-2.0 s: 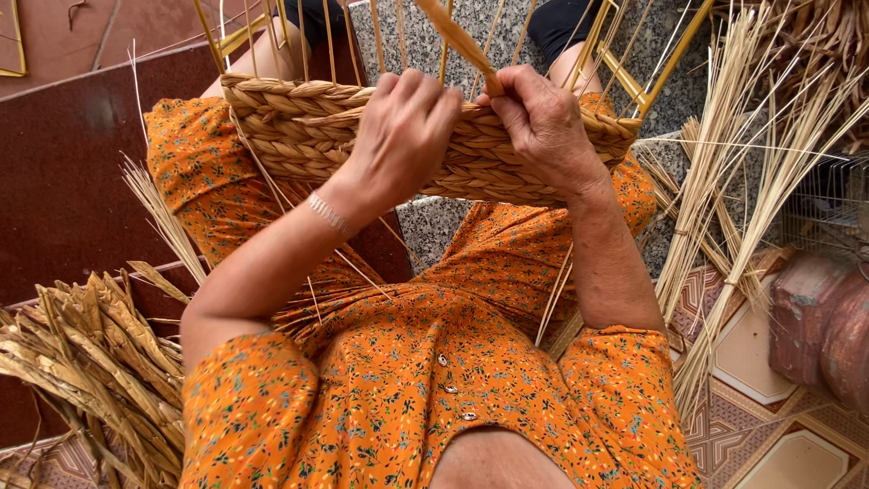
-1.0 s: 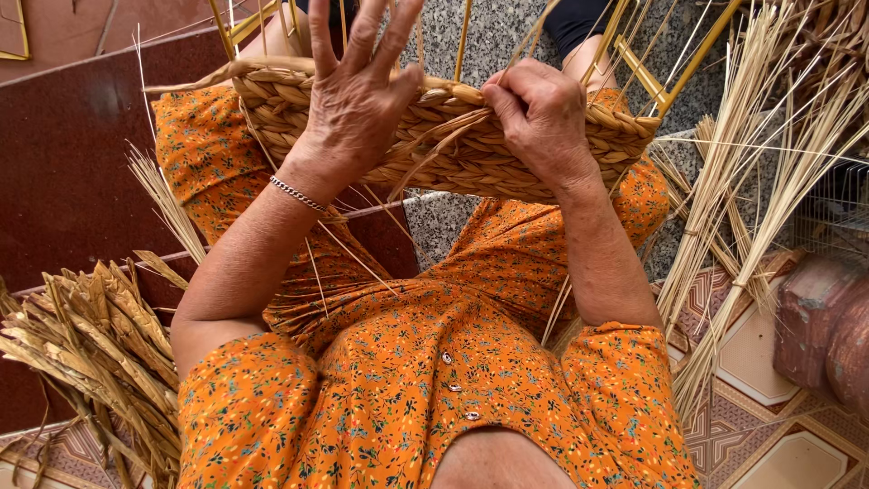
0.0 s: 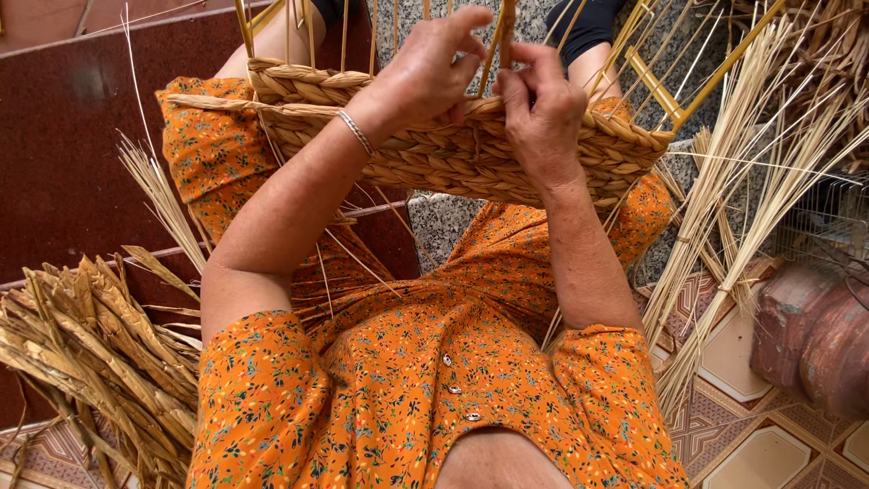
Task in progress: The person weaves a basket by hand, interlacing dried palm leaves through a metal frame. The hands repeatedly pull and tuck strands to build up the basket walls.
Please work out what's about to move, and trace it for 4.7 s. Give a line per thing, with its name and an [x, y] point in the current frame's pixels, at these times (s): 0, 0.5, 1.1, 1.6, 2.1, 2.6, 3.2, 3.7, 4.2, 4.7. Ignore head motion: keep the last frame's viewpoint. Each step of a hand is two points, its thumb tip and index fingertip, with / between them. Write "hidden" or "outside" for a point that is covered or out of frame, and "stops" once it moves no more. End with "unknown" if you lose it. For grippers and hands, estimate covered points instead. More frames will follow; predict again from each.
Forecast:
woven basket on metal frame: [455, 136] [449, 137] [458, 132] [470, 117] [470, 117] [458, 128] stops
dried palm leaf strand: [299, 110] [284, 110] [396, 160] [373, 142] [373, 142] [428, 110] [448, 115] hidden hidden hidden
dried palm leaf strand: hidden hidden hidden hidden hidden [195, 126] [203, 97] [198, 96] [191, 100] [169, 97]
left hand: [473, 57]/[482, 14] [448, 96]/[448, 90] [303, 243]/[292, 243] [116, 285]/[66, 292] [31, 295]/[17, 283] [412, 113]/[395, 107] [419, 116]/[407, 115] [394, 43]/[401, 35] [445, 45]/[439, 57] [405, 136]/[402, 88]
right hand: [504, 62]/[506, 49] [487, 87]/[493, 57] [468, 102]/[487, 79] [434, 197]/[439, 184] [455, 178]/[460, 168] [515, 109]/[513, 96] [478, 79]/[479, 64] [464, 95]/[461, 75] [482, 77]/[476, 64] [450, 69]/[459, 72]

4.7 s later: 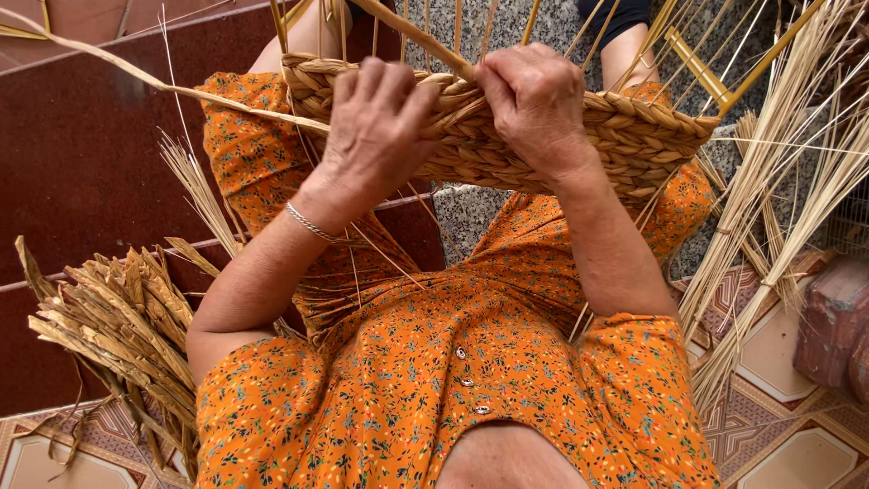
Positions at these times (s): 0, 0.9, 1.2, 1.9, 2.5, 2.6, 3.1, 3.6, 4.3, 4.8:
woven basket on metal frame: [482, 129] [482, 134] [481, 141] [488, 145] [493, 139] [493, 140] [499, 140] [506, 137] [500, 131] [495, 130]
dried palm leaf strand: [204, 96] [263, 11] [239, 28] [190, 142] [208, 126] [218, 119] [219, 111] [240, 121] [331, 164] [298, 212]
left hand: [430, 135]/[428, 87] [455, 83]/[448, 75] [447, 32]/[439, 36] [421, 92]/[413, 85] [414, 140]/[413, 94] [415, 152]/[428, 119] [452, 49]/[448, 27] [429, 97]/[418, 67] [326, 198]/[307, 207] [175, 302]/[144, 308]
right hand: [477, 67]/[487, 71] [472, 80]/[474, 72] [472, 89]/[468, 80] [466, 60]/[462, 63] [461, 49]/[481, 48] [461, 52]/[454, 45] [467, 76]/[461, 60] [447, 80]/[443, 78] [449, 56]/[472, 14] [476, 47]/[480, 26]

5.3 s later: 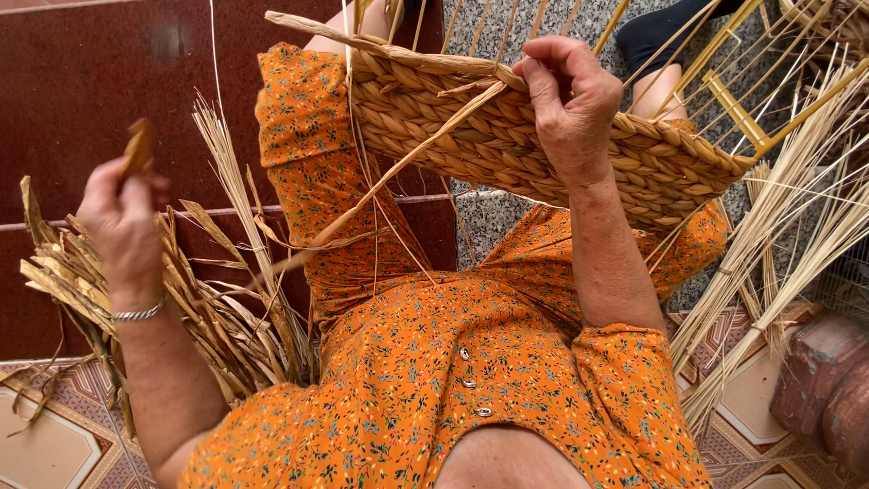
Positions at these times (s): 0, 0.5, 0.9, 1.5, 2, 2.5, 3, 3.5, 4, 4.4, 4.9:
woven basket on metal frame: [536, 133] [537, 136] [534, 131] [541, 127] [538, 131] [545, 140] [546, 139] [553, 139] [545, 145] [549, 143] [554, 136]
dried palm leaf strand: [373, 190] [373, 190] [373, 190] [466, 75] hidden hidden hidden hidden hidden hidden hidden
dried palm leaf strand: [136, 152] [337, 50] [362, 41] [394, 44] [296, 55] [291, 143] [218, 53] [350, 50] outside outside [417, 18]
left hand: [132, 175]/[147, 165] [462, 56]/[459, 51] [498, 76]/[485, 63] [434, 98]/[438, 88] [473, 82]/[479, 58] [420, 7]/[452, 41] [428, 55]/[422, 43] [410, 81]/[400, 82] [475, 113]/[482, 103] outside [374, 29]/[408, 5]
right hand: [530, 58]/[529, 47] [508, 61]/[513, 64] [511, 90]/[519, 85] [498, 54]/[487, 41] [501, 62]/[500, 60] [502, 57]/[506, 48] [484, 55]/[495, 67] [481, 42]/[469, 30] [482, 55]/[489, 51] [494, 47]/[488, 48] [471, 44]/[477, 49]

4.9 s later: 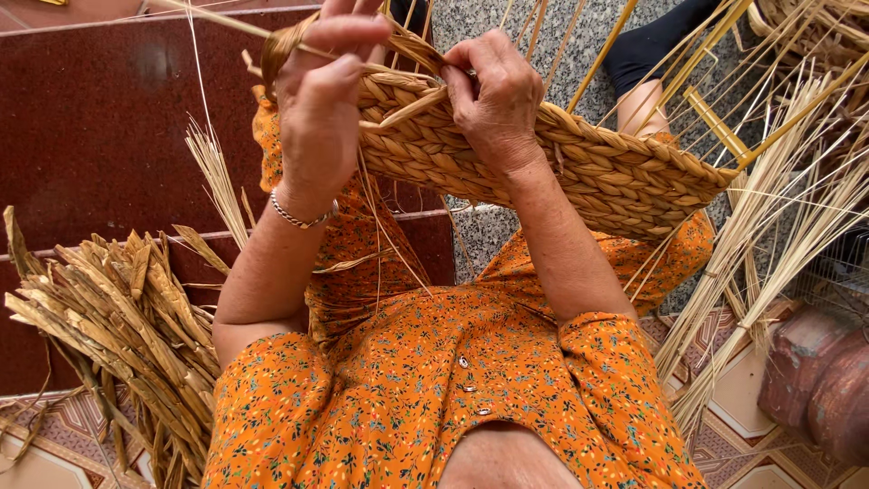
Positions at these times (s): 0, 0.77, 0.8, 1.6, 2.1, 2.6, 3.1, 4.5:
woven basket on metal frame: [532, 147] [536, 148] [535, 146] [531, 161] [520, 145] [522, 129] [554, 125] [538, 124]
dried palm leaf strand: [394, 41] [374, 67] [382, 65] hidden hidden hidden [402, 111] [444, 48]
left hand: [352, 54]/[383, 30] [404, 31]/outside [412, 36]/outside [355, 75]/[347, 32] [361, 108]/[353, 66] [378, 101]/[375, 79] [373, 130]/[364, 130] [433, 27]/[431, 42]
right hand: [448, 62]/[453, 67] [439, 66]/[449, 69] [438, 61]/[450, 63] [758, 161]/[783, 158] [715, 108]/[727, 91] [707, 73]/[728, 59] [457, 81]/[462, 64] [445, 71]/[438, 68]

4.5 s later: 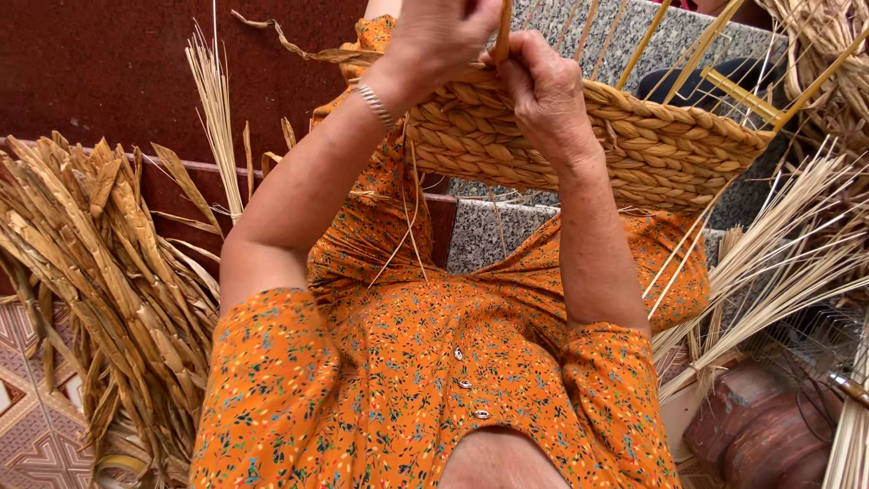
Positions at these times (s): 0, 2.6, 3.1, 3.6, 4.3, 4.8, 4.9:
dried palm leaf strand: [502, 30] [370, 90] [448, 62] [501, 40] [444, 32] hidden hidden
left hand: [494, 2]/[486, 18] [442, 122]/[432, 99] [423, 61]/[415, 48] unknown
right hand: [499, 55]/[494, 50] [491, 56]/[506, 47] [481, 81]/[482, 63] [498, 63]/[494, 57] [483, 41]/[484, 39] [471, 61]/[472, 68] [470, 57]/[473, 66]

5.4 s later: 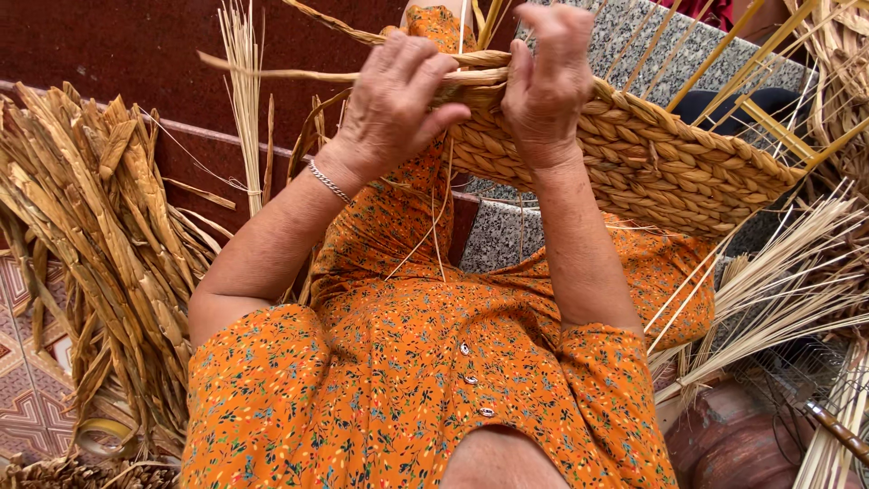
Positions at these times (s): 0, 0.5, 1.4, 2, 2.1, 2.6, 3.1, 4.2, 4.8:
left hand: [459, 101]/[438, 63] [422, 23]/[422, 7] [405, 2]/[402, 16] [465, 52]/[474, 50] [473, 52]/[478, 51] [480, 54]/[483, 59] [484, 50]/[487, 56] [464, 45]/[452, 38] [431, 39]/[451, 36]
right hand: [515, 28]/[521, 15] [493, 54]/[496, 46] [528, 27]/[529, 17] [515, 41]/[519, 6] [499, 54]/[511, 33] [455, 46]/[512, 85] [509, 24]/[511, 31] outside [535, 33]/[537, 27]

